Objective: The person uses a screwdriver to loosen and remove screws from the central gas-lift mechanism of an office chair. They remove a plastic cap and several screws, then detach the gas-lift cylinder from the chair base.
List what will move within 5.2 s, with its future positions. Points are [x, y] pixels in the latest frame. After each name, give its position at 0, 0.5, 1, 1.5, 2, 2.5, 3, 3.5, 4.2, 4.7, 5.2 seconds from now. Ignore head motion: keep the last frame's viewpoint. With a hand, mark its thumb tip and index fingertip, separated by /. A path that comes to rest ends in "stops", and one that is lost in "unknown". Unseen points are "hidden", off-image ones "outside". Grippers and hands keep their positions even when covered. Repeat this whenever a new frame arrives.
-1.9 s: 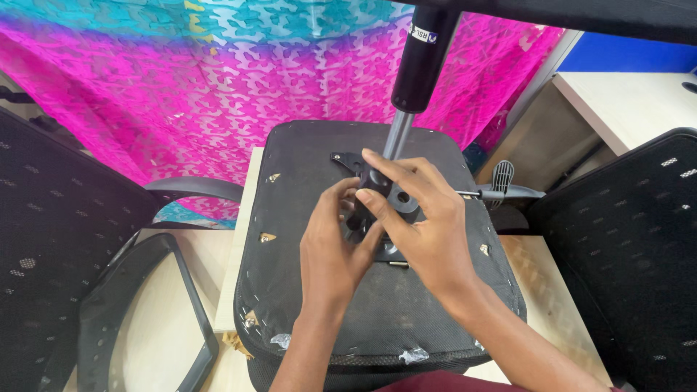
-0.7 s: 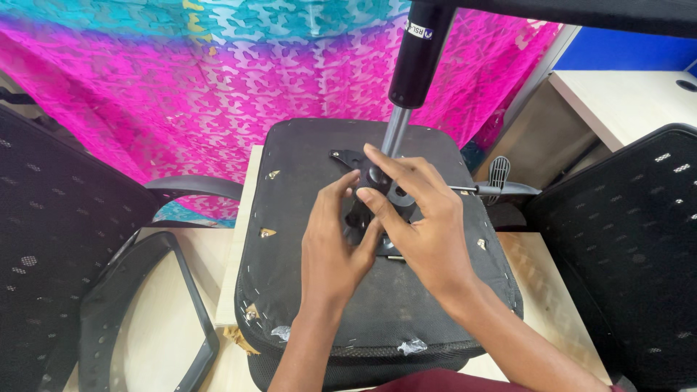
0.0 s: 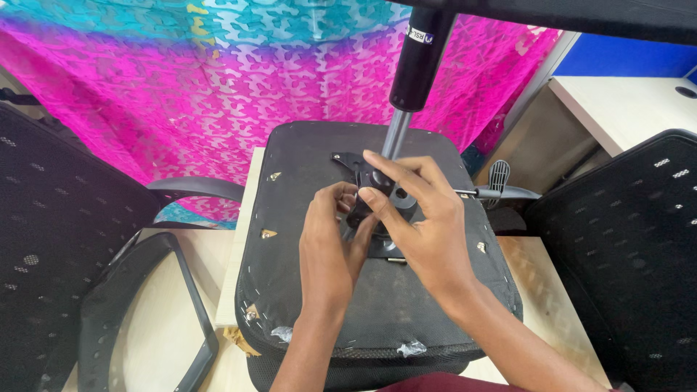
right hand: [366, 196]/[369, 155] [365, 193]/[366, 150] [382, 182]/[386, 135] [380, 185]/[383, 141] [362, 203]/[365, 159] [373, 193]/[377, 147] [377, 185]/[384, 134] [378, 188]/[386, 129] [367, 200]/[380, 143] [365, 197]/[378, 136] [377, 188]/[387, 126]

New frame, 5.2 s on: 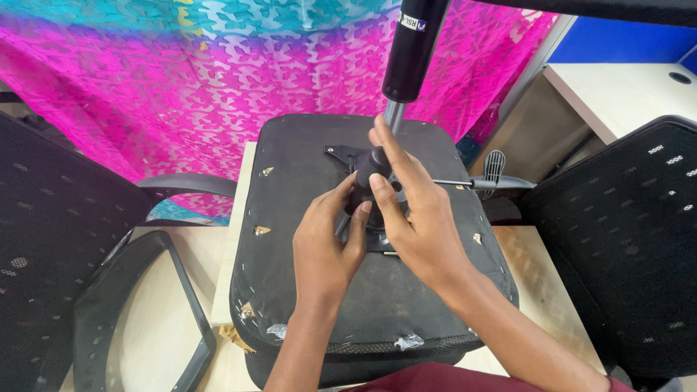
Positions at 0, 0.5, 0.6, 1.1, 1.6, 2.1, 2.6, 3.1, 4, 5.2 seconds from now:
left hand: [369, 203]/[353, 173] [368, 202]/[347, 171] [367, 207]/[344, 181] [371, 206]/[345, 171] [373, 203]/[353, 164] [371, 203]/[355, 163] [369, 202]/[345, 171] [375, 206]/[348, 166] [372, 202]/[353, 167] [372, 207]/[343, 163]
right hand: [372, 179]/[381, 117] [372, 176]/[375, 121] [356, 192]/[366, 137] [361, 190]/[369, 136] [370, 176]/[380, 118] [373, 177]/[381, 117] [364, 184]/[375, 126] [366, 182]/[371, 134] [371, 171]/[379, 120] [358, 187]/[366, 128]

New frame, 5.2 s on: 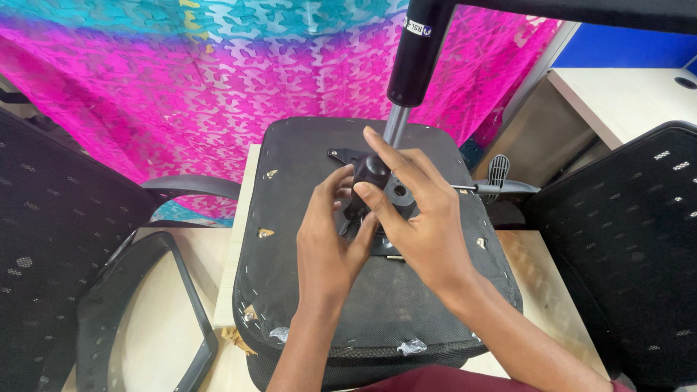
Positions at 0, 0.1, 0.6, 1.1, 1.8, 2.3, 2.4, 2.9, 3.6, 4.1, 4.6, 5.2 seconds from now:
black-handled screwdriver: [362, 194] [361, 190] [364, 188] [367, 190] [362, 189] [359, 187] [359, 188] [362, 185] [363, 192] [374, 191] [459, 167] [520, 129]
silver screw: hidden hidden hidden [337, 242] hidden hidden hidden hidden [339, 246] [339, 244] [372, 262] [364, 263]
left hand: [375, 212]/[346, 168] [372, 206]/[354, 165] [369, 207]/[351, 176] [377, 213]/[352, 174] [364, 210]/[348, 188] [362, 202]/[347, 179] [363, 206]/[346, 185] [366, 201]/[348, 180] [360, 251]/[341, 224] [344, 244]/[337, 236] [371, 267]/[373, 253] [351, 247]/[351, 232]
right hand: [361, 192]/[369, 133] [367, 181]/[378, 119] [372, 178]/[395, 109] [377, 178]/[380, 129] [366, 183]/[364, 127] [359, 179]/[358, 126] [358, 181]/[361, 128] [362, 178]/[362, 132] [359, 187]/[368, 135] [377, 181]/[389, 132] [485, 145]/[534, 108] [543, 111]/[606, 89]

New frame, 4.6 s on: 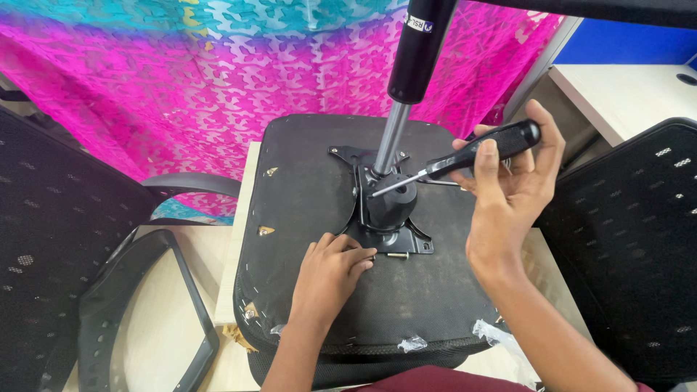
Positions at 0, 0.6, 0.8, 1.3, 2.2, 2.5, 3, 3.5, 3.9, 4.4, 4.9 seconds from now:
black-handled screwdriver: [457, 161] [518, 123] [473, 135] [446, 124] [445, 118] [444, 119] [439, 111] [432, 109] [437, 114] stops
left hand: [370, 263]/[372, 249] [350, 243]/[349, 228] [357, 238]/[339, 213] [437, 177]/[424, 166] [427, 178]/[416, 181] [428, 176]/[417, 179] stops
right hand: [483, 139]/[532, 101] [542, 104]/[605, 82] [490, 120]/[529, 100] [451, 109]/[476, 93] [449, 100]/[474, 84] [448, 100]/[473, 85] [442, 82]/[461, 71] [439, 78]/[452, 54] [448, 88]/[463, 66] [452, 89]/[469, 58] [457, 86]/[469, 53]

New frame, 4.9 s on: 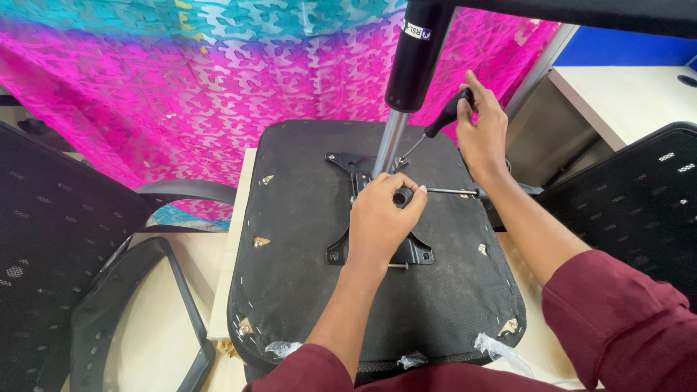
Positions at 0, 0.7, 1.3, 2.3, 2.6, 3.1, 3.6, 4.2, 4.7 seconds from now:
right hand: [457, 98]/[469, 64] [456, 100]/[467, 77] [467, 98]/[471, 71] [459, 100]/[470, 83] [452, 88]/[471, 64] [457, 106]/[469, 91] [465, 97]/[478, 72] [457, 88]/[473, 65] [456, 99]/[466, 81]

